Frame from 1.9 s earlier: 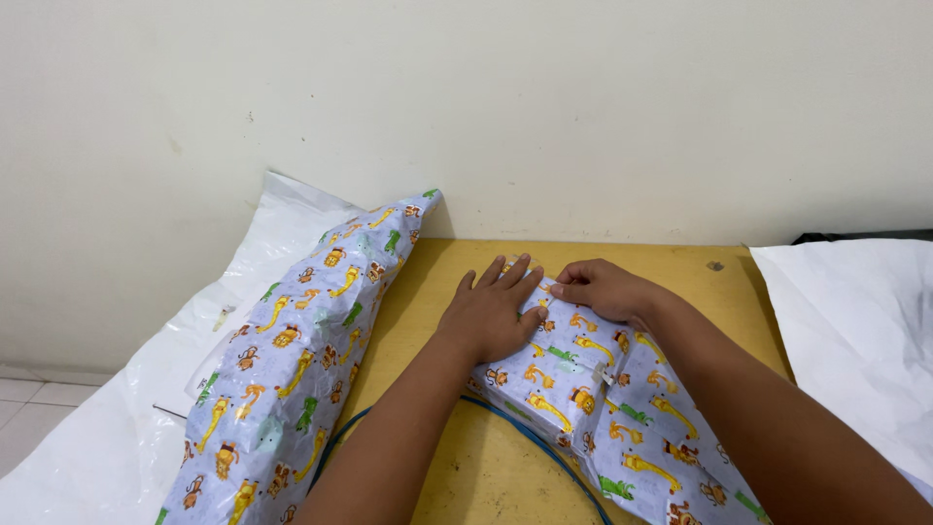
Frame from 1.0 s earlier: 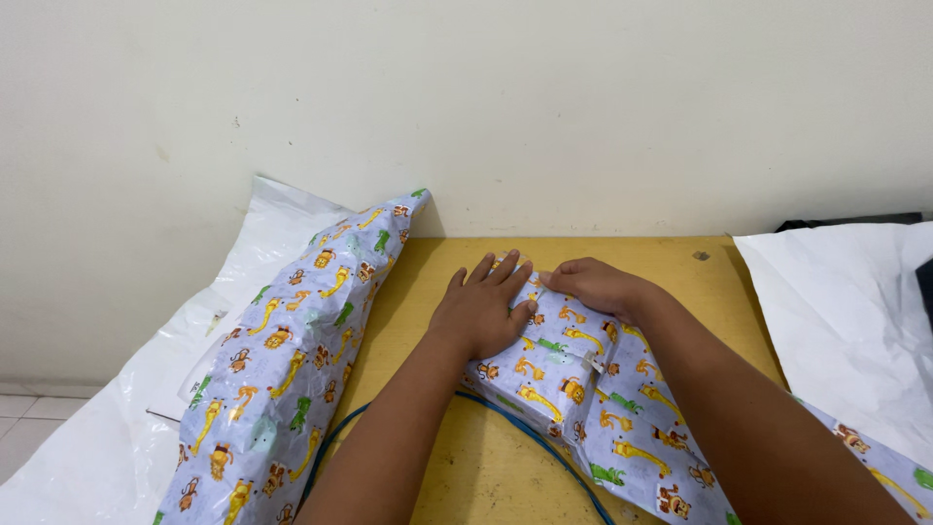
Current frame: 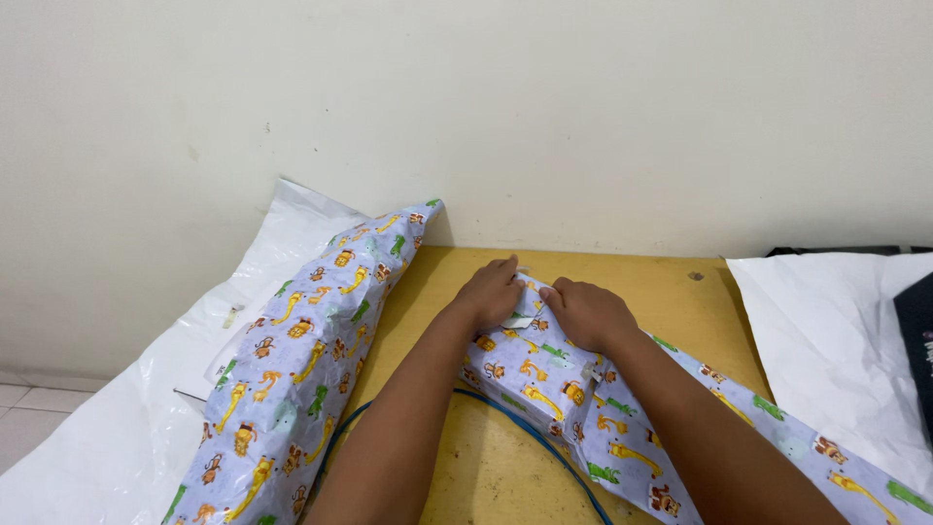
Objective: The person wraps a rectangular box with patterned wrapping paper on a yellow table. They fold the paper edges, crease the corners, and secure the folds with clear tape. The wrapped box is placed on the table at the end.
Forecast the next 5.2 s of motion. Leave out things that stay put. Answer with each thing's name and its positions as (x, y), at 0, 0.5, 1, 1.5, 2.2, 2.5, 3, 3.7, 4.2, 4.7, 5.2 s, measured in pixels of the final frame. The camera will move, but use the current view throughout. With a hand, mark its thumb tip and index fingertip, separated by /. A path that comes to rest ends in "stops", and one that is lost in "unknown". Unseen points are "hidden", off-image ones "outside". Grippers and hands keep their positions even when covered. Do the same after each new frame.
box in animal-print wrapping paper: (539, 351) (528, 355) (532, 355) (540, 315) (572, 313) (560, 313) (559, 305) (556, 301) (556, 297) (555, 306) (550, 304)
left hand: (522, 282)/(515, 257) (459, 328)/(465, 309) (486, 337)/(454, 340) (512, 295)/(474, 267) (572, 306)/(529, 267) (563, 315)/(527, 273) (547, 303)/(532, 278) (544, 299)/(530, 282) (517, 283)/(527, 260) (527, 277)/(530, 259) (528, 267)/(524, 252)
right hand: (546, 291)/(560, 303) (539, 292)/(552, 296) (534, 293)/(553, 299) (585, 241)/(591, 243) (573, 294)/(567, 266) (559, 305)/(559, 286) (560, 294)/(565, 283) (566, 288)/(571, 288) (563, 290)/(566, 282) (552, 292)/(558, 281) (563, 320)/(548, 284)

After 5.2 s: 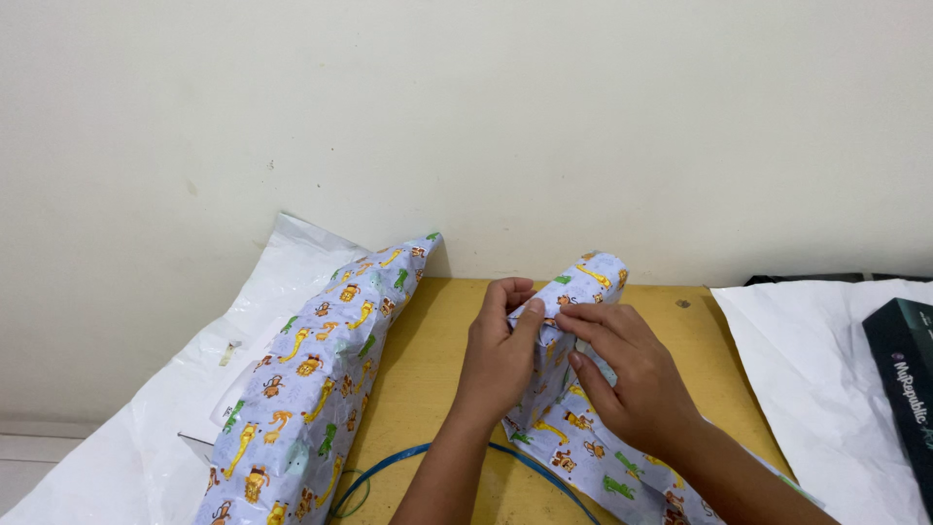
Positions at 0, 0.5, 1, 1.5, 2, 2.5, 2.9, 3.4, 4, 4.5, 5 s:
box in animal-print wrapping paper: (557, 343) (556, 343) (562, 345) (567, 341) (579, 341) (578, 339) (578, 340) (577, 336) (570, 343) (561, 338) (555, 341)
left hand: (533, 306)/(528, 291) (528, 308)/(529, 291) (549, 314)/(552, 296) (569, 328)/(570, 309) (565, 330)/(570, 309) (565, 328)/(568, 307) (565, 325)/(569, 307) (566, 322)/(568, 304) (603, 274)/(582, 256) (592, 342)/(557, 276) (638, 241)/(596, 197)
right hand: (571, 360)/(556, 324) (573, 348)/(547, 321) (567, 346)/(566, 286) (602, 288)/(596, 249) (595, 304)/(583, 265) (566, 336)/(556, 278) (611, 272)/(600, 242) (595, 303)/(584, 257) (605, 273)/(609, 247) (603, 264)/(605, 244) (606, 271)/(602, 242)

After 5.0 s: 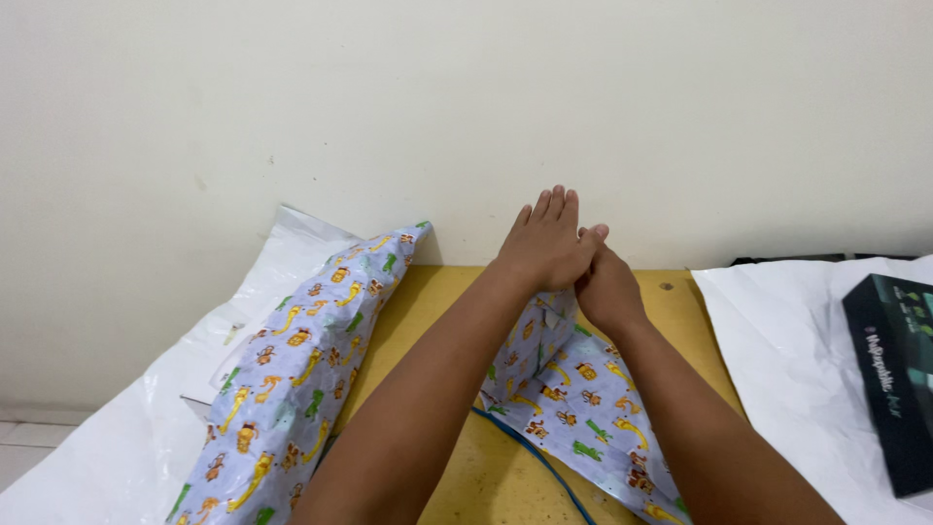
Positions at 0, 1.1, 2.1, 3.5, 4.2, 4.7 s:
box in animal-print wrapping paper: (532, 324) (530, 328) (492, 276) (603, 388) (581, 360) (570, 315)
left hand: (601, 226)/(567, 188) (595, 266)/(554, 215) (437, 273)/(440, 266) (529, 311)/(537, 305) (505, 259)/(517, 270) (509, 232)/(519, 243)
right hand: (578, 257)/(578, 232) (578, 248)/(580, 234) (605, 331)/(594, 322) (658, 287)/(636, 279) (669, 255)/(640, 269) (655, 236)/(629, 243)

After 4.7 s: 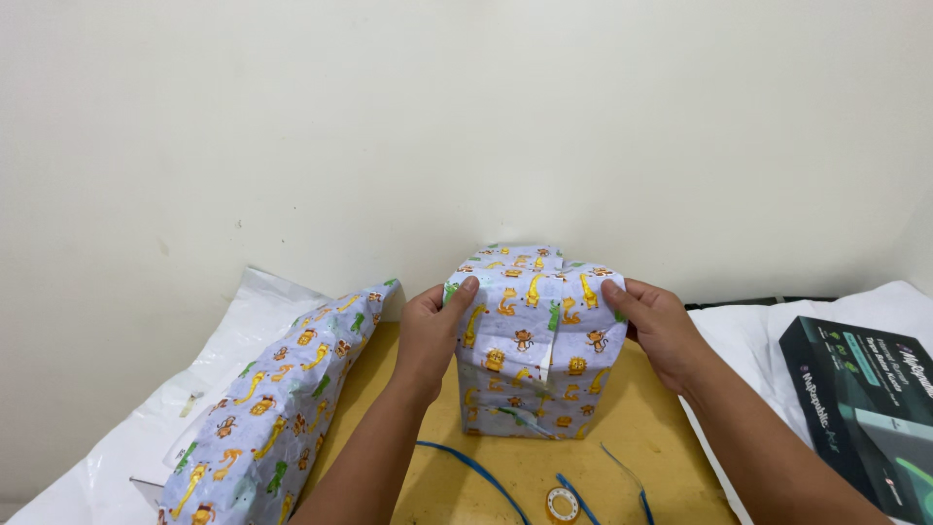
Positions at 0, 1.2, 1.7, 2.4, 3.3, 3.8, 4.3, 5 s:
box in animal-print wrapping paper: (532, 365) (557, 366) (575, 380) (588, 392) (564, 386) stops
left hand: (471, 284)/(482, 294) (576, 335)/(536, 282) (648, 443)/(635, 383) (487, 379)/(506, 365) (447, 379)/(470, 365) (627, 352)/(599, 333) (526, 345)/(501, 337) (520, 323)/(495, 344)
right hand: (608, 286)/(585, 292) (684, 271)/(670, 256) (751, 335)/(725, 326) (538, 407)/(530, 371) (537, 395)/(550, 348) (542, 403)/(544, 356) stops

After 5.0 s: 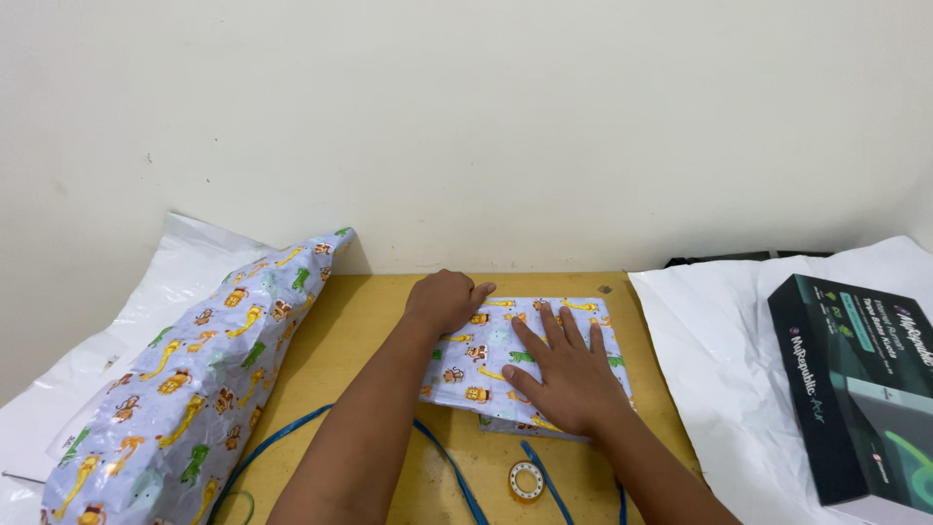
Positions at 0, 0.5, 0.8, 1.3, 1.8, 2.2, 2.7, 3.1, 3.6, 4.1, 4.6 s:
left hand: (492, 286)/(464, 307) (506, 282)/(488, 272) (552, 329)/(528, 303) (567, 347)/(520, 297) (571, 350)/(522, 299) (573, 350)/(525, 297) (566, 349)/(517, 297) (564, 346)/(517, 295) (528, 328)/(489, 292) (551, 356)/(513, 309) (550, 360)/(518, 312)
right hand: (507, 372)/(521, 323) (505, 375)/(524, 319) (551, 346)/(554, 309) (552, 298)/(584, 271) (594, 411)/(616, 354) (573, 308)/(599, 278) (577, 364)/(605, 317) (571, 354)/(588, 313) (547, 329)/(568, 291) (555, 322)/(562, 305) (613, 425)/(615, 364)

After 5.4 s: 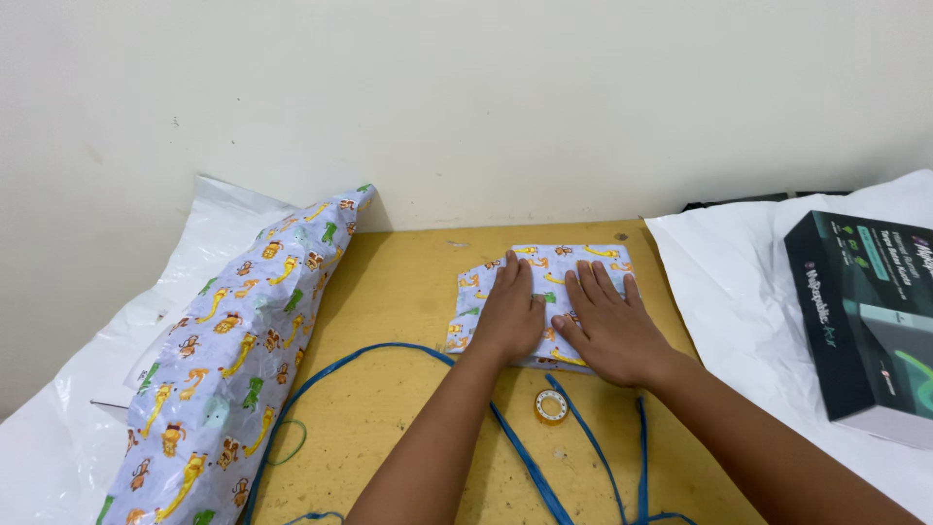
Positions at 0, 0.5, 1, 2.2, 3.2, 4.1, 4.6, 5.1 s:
box in animal-print wrapping paper: (557, 305) (559, 309) (566, 312) (560, 293) (544, 300) (545, 320) (543, 313) (543, 309)
left hand: (538, 299)/(519, 261) (539, 301)/(520, 265) (535, 302)/(518, 264) (502, 267)/(502, 272) (601, 281)/(600, 251) (598, 321)/(575, 261) (599, 328)/(575, 266) (595, 310)/(576, 260)
right hand: (562, 319)/(577, 275) (548, 291)/(558, 253) (559, 313)/(560, 305) (604, 302)/(617, 291) (623, 251)/(592, 276) (628, 299)/(628, 301) (614, 283)/(614, 287) (595, 232)/(594, 267)

